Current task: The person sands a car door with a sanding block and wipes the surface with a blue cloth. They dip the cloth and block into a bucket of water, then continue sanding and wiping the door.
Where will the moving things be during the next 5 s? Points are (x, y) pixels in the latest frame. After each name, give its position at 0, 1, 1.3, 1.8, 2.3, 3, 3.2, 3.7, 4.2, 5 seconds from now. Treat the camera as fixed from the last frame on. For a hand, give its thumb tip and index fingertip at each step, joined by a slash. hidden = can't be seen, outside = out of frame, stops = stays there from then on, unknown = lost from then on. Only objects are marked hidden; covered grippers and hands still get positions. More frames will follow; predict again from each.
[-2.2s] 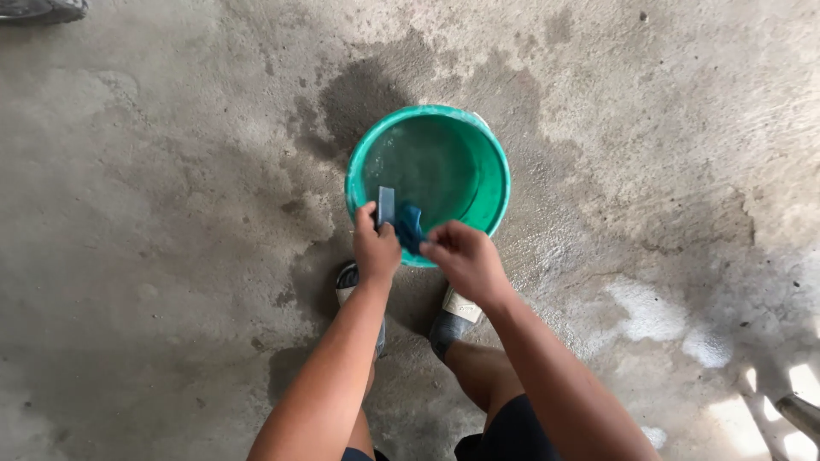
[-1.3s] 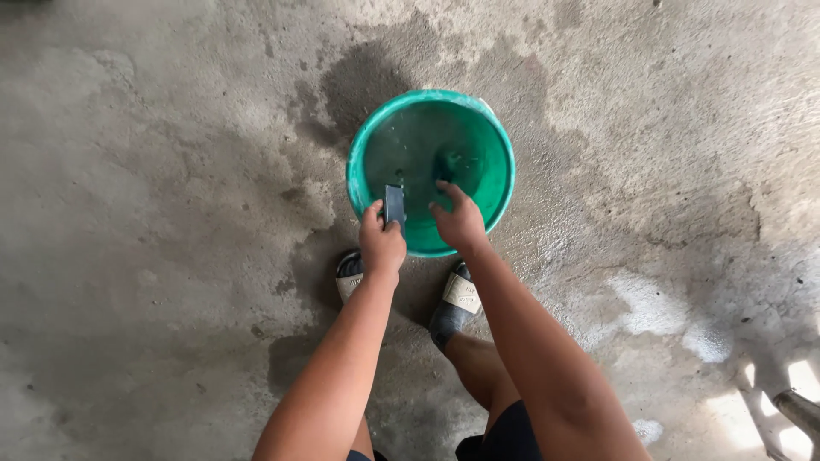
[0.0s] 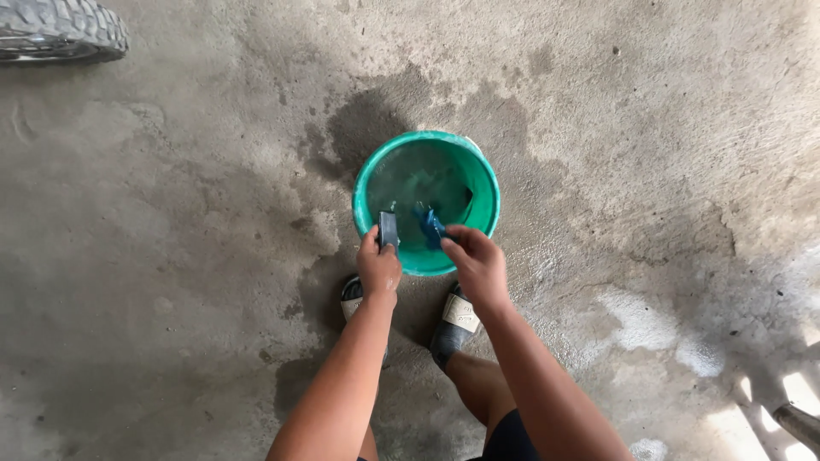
black sanding block: (388, 233) (390, 231) (420, 215) (403, 257) (400, 216) (397, 239) (391, 233) (407, 230) (391, 242) (406, 258)
blue cloth: (430, 225) (436, 211) (415, 249) (450, 188) (434, 266) (446, 205) (445, 230) (432, 252) (447, 227) (446, 184)
left hand: (390, 245)/(382, 225) (392, 241)/(381, 223) (412, 229)/(411, 213) (400, 264)/(402, 250) (401, 232)/(395, 210) (398, 249)/(389, 231) (393, 244)/(384, 226) (407, 243)/(400, 224) (391, 251)/(382, 233) (404, 264)/(397, 246)
right hand: (446, 242)/(447, 231) (446, 241)/(444, 225) (435, 243)/(451, 225) (441, 220)/(447, 203) (476, 256)/(476, 243) (456, 221)/(457, 216) (472, 245)/(469, 237) (453, 214)/(452, 216) (461, 226)/(457, 216) (463, 207)/(463, 195)

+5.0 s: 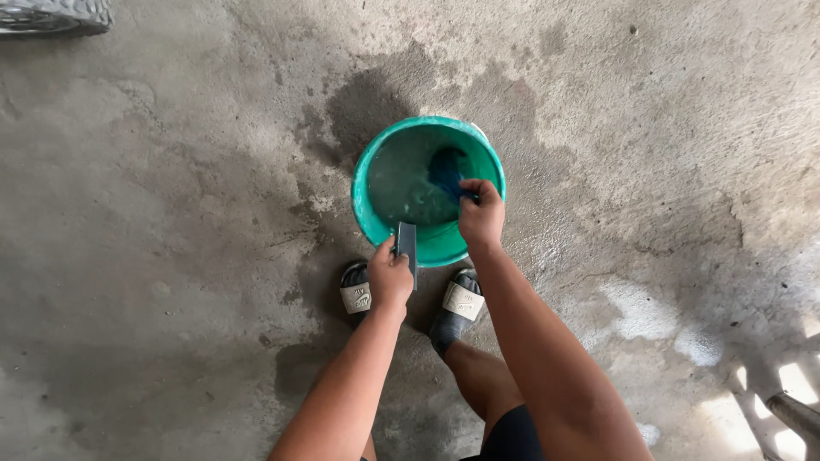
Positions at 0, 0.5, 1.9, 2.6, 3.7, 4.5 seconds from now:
black sanding block: (406, 250) (400, 235) (427, 235) (464, 317) outside outside
blue cloth: (448, 174) (467, 200) (448, 227) (503, 303) outside outside
left hand: (404, 256)/(397, 237) (401, 242)/(390, 221) (433, 247)/(436, 218) (464, 347)/(470, 301) outside outside
right hand: (466, 198)/(465, 185) (470, 207)/(474, 182) (443, 228)/(455, 205) (535, 263)/(506, 258) outside outside

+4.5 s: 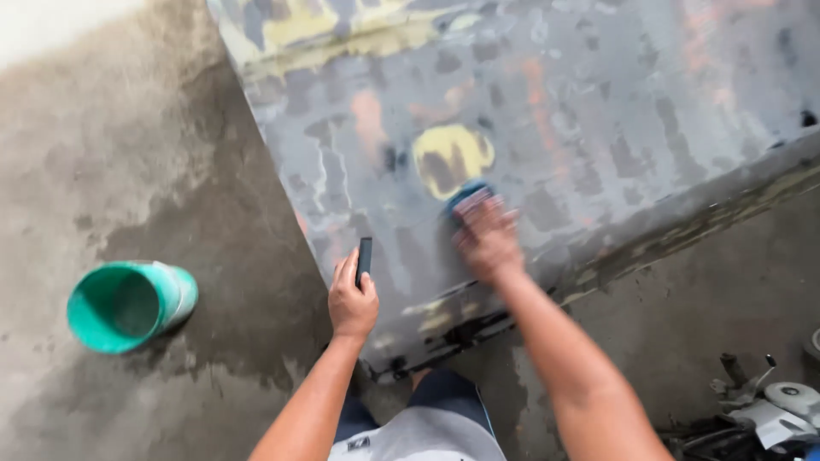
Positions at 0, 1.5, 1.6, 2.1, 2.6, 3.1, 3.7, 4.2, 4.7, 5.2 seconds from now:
black sanding block: (364, 262) (494, 175) (508, 162) (491, 148) (473, 122) (431, 105) (526, 70) (446, 47) (438, 70) (446, 151)
blue cloth: (470, 205) (576, 62) (577, 61) (577, 60) (577, 60) (577, 60) (579, 58) stops
left hand: (365, 278)/(355, 252) (521, 178)/(488, 156) (550, 190)/(532, 157) (529, 169)/(503, 137) (513, 139)/(488, 109) (488, 110)/(457, 89) (544, 90)/(524, 53) (495, 53)/(470, 33) (484, 73)/(454, 54) (482, 159)/(449, 139)
right hand: (458, 238)/(463, 207) (550, 101)/(558, 59) (549, 98)/(558, 59) (551, 98)/(560, 59) (551, 98)/(560, 59) (554, 97)/(561, 59) (557, 92)/(563, 60) stops

